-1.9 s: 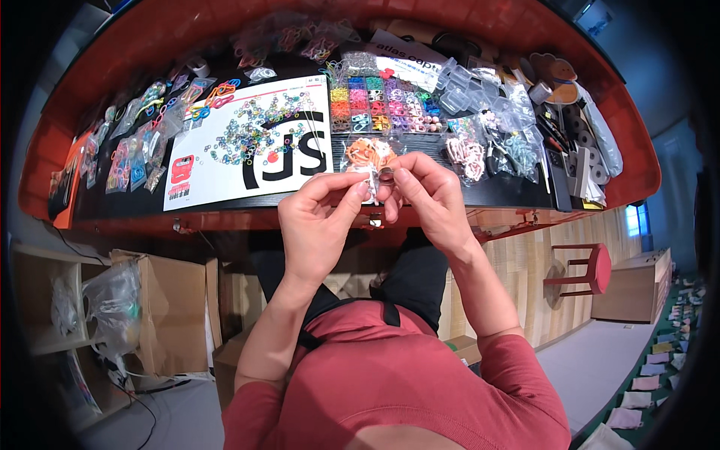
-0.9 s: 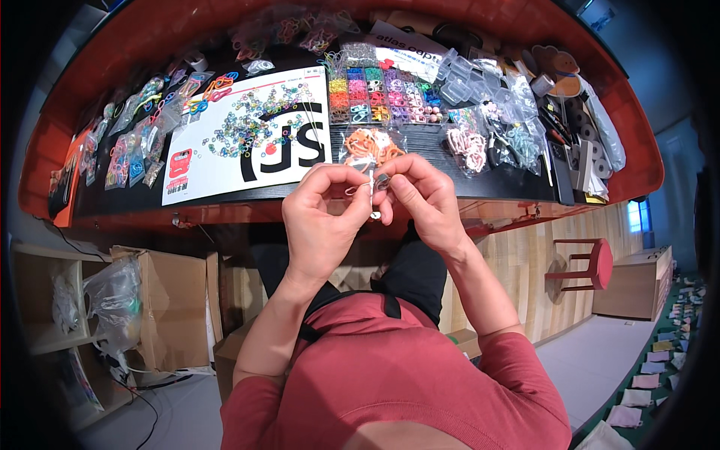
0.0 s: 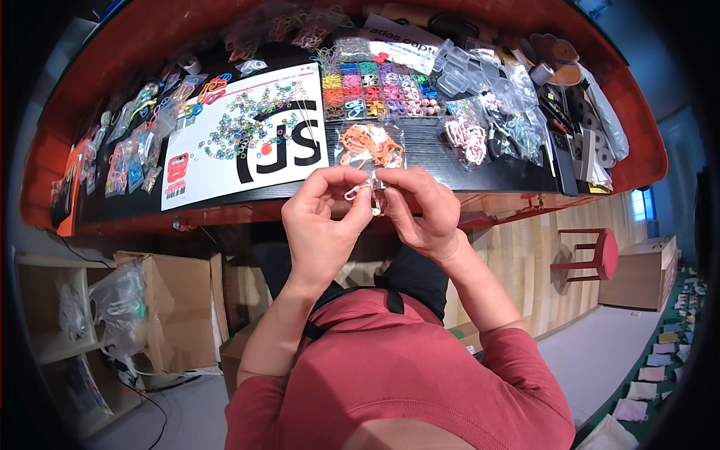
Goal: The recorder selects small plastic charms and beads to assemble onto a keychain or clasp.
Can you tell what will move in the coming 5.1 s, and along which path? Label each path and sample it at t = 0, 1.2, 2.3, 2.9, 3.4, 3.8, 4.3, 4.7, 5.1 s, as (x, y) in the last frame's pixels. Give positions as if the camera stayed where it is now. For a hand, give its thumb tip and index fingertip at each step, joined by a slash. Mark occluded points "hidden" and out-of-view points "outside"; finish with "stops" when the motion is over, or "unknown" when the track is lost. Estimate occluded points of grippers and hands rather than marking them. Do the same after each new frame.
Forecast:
pale pink plastic charm with clasp: (372, 192) (375, 203) (376, 191) (370, 184) (376, 183) (377, 186) (375, 192) (377, 182) (389, 179)
silver metal ring tool: (379, 184) hidden (392, 160) hidden hidden hidden hidden hidden hidden
left hand: (367, 191)/(361, 177) (367, 199)/(356, 185) (362, 178)/(358, 163) (354, 175)/(352, 162) (360, 178)/(359, 162) (361, 176)/(357, 163) (354, 176)/(349, 163) (351, 175)/(349, 165) (359, 177)/(357, 166)
right hand: (384, 191)/(386, 176) (382, 191)/(382, 183) (391, 167)/(396, 162) (384, 172)/(383, 170) (385, 173)/(390, 164) (389, 173)/(393, 162) (407, 158)/(408, 145) (376, 198)/(376, 162) (389, 186)/(385, 158)

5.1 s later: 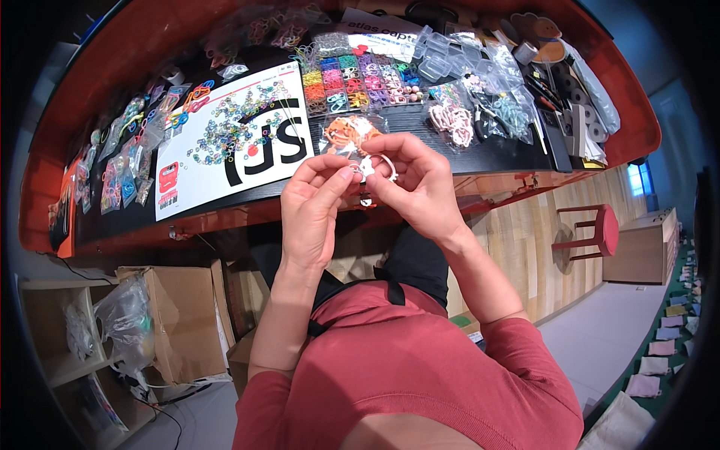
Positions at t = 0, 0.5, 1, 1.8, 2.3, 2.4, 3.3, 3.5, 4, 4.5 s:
pale pink plastic charm with clasp: (375, 169) (378, 170) (374, 178) (368, 207) (344, 197) (346, 196) (355, 181) (354, 183) (353, 188) (350, 190)
silver metal ring tool: hidden hidden hidden hidden (400, 156) (402, 156) (376, 156) (392, 146) (382, 150) (383, 155)
left hand: (344, 169)/(342, 158) (359, 177)/(357, 166) (357, 178)/(355, 166) (361, 193)/(358, 183) (332, 187)/(330, 178) (334, 188)/(332, 179) (344, 174)/(339, 164) (341, 176)/(337, 167) (341, 182)/(335, 172) (336, 185)/(334, 175)
right hand: (375, 175)/(368, 148) (375, 178)/(373, 153) (376, 173)/(376, 156) (379, 190)/(380, 183) (424, 161)/(426, 150) (416, 162)/(420, 148) (379, 162)/(376, 149) (398, 149)/(395, 139) (391, 153)/(390, 140) (387, 161)/(387, 148)

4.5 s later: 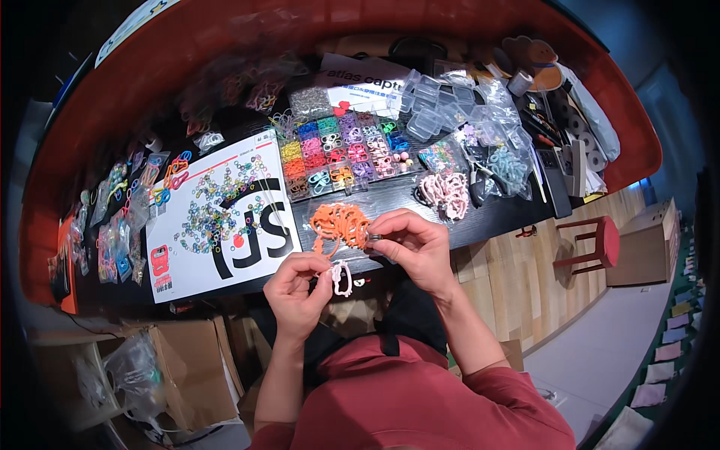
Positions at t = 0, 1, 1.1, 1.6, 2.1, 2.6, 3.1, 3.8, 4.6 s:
pale pink plastic charm with clasp: (341, 278) (336, 277) (332, 274) (348, 258) (364, 259) (366, 259) (366, 258) (368, 262) (370, 263)
silver metal ring tool: (372, 237) (363, 247) (362, 246) (362, 251) (373, 250) (375, 252) (374, 257) stops
left hand: (327, 273)/(323, 264) (321, 273)/(317, 265) (318, 268)/(314, 261) (331, 258)/(325, 249) (357, 265)/(351, 258) (360, 263)/(353, 259) (361, 265)/(360, 258) (360, 266)/(359, 261) (363, 267)/(359, 264)
right hand: (377, 246)/(377, 233) (371, 255)/(370, 243) (371, 252)/(373, 242) (366, 257)/(367, 242) (372, 259)/(374, 245) (378, 259)/(379, 245) (380, 259)/(380, 250) stops

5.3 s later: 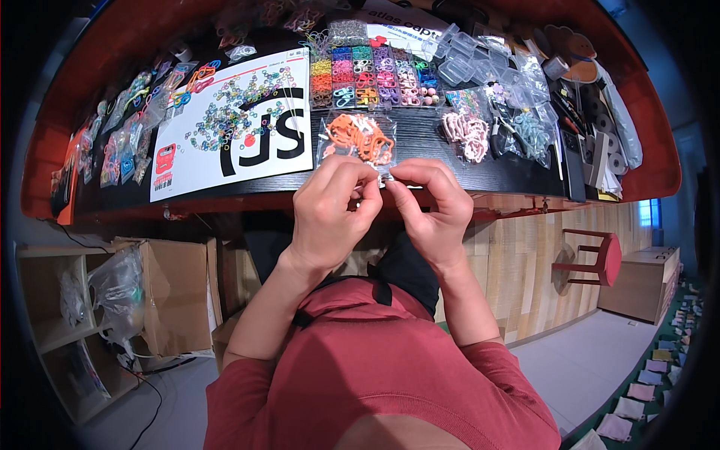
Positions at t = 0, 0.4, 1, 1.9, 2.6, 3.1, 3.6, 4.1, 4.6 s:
pale pink plastic charm with clasp: (379, 179) (383, 180) (386, 184) (387, 195) (383, 193) (383, 192) (381, 196) (381, 199) (371, 193)
silver metal ring tool: (387, 177) (393, 178) (399, 182) (398, 182) (393, 181) (392, 179) (392, 172) (391, 165) (391, 159)
left hand: (371, 184)/(370, 177) (373, 185)/(374, 177) (382, 191)/(381, 183) (382, 191)/(381, 181) (380, 192)/(372, 182) (379, 196)/(371, 185) (376, 197)/(372, 193) (372, 201)/(373, 201) (357, 184)/(347, 168)
right hand: (396, 183)/(401, 171) (396, 185)/(405, 174) (398, 188)/(408, 177) (397, 191)/(405, 180) (394, 188)/(402, 176) (394, 186)/(399, 176) (393, 184)/(396, 177) (391, 185)/(391, 184) (399, 165)/(402, 157)

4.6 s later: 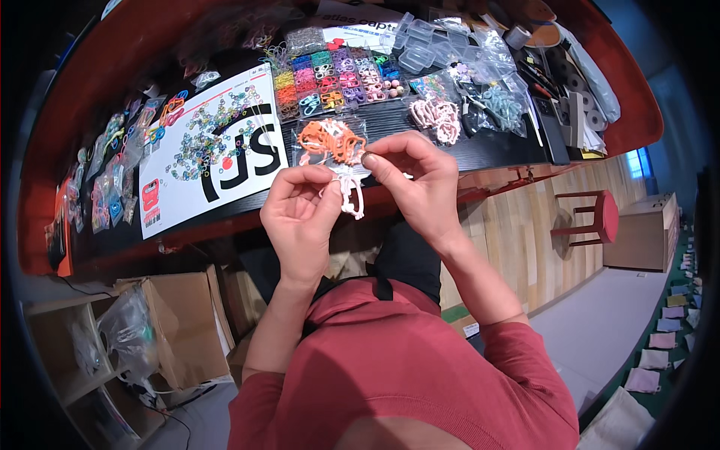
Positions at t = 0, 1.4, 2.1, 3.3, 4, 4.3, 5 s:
pale pink plastic charm with clasp: (350, 193) (357, 182) (365, 180) (359, 183) (359, 185) (362, 180) (350, 166)
silver metal ring tool: (363, 156) hidden hidden hidden (382, 145) stops
left hand: (335, 187)/(322, 174) (340, 180)/(336, 160) (342, 185)/(335, 172) (342, 190)/(330, 171) (341, 186)/(338, 171) (345, 181)/(346, 166) (333, 165)/(331, 158)
right hand: (372, 161)/(374, 153) (358, 193)/(358, 166) (363, 196)/(370, 168) (352, 204)/(367, 164) (352, 203)/(364, 167) (357, 196)/(365, 164) (343, 183)/(352, 147)

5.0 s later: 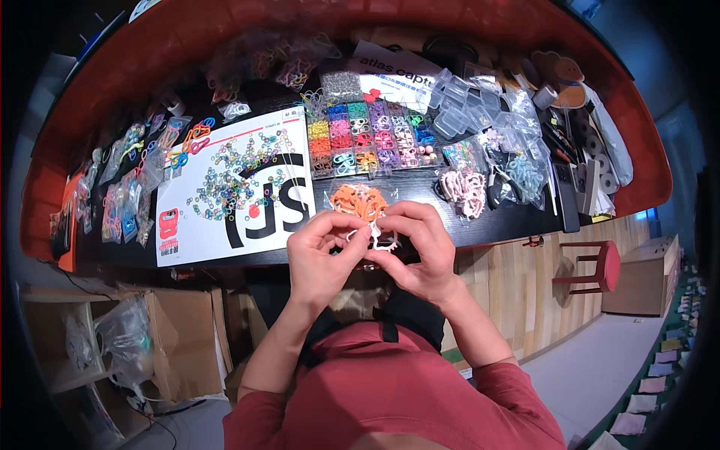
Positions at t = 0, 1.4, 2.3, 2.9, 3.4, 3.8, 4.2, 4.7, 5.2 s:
pale pink plastic charm with clasp: (380, 236) (314, 81) (313, 83) (323, 87) (342, 97) (346, 91) (367, 102) (378, 112) (388, 123)
black-handled pliers: (498, 188) (498, 188) (498, 188) (498, 188) (498, 188) (504, 187) (497, 176) (513, 165) (451, 156)
left hand: (364, 231)/(362, 223) (300, 80)/(296, 75) (296, 76)/(296, 74) (308, 84)/(306, 78) (333, 93)/(331, 89) (336, 88)/(335, 83) (354, 93)/(356, 88) (368, 101)/(370, 98) (376, 115)/(377, 107)
right hand: (372, 252)/(386, 221) (418, 77)/(422, 83) (428, 117)/(412, 109) (435, 99)/(424, 90) (688, 153)/(662, 118) (503, 195)/(521, 177) (493, 196)/(510, 181) (513, 164)/(525, 169) (454, 178)/(466, 146)

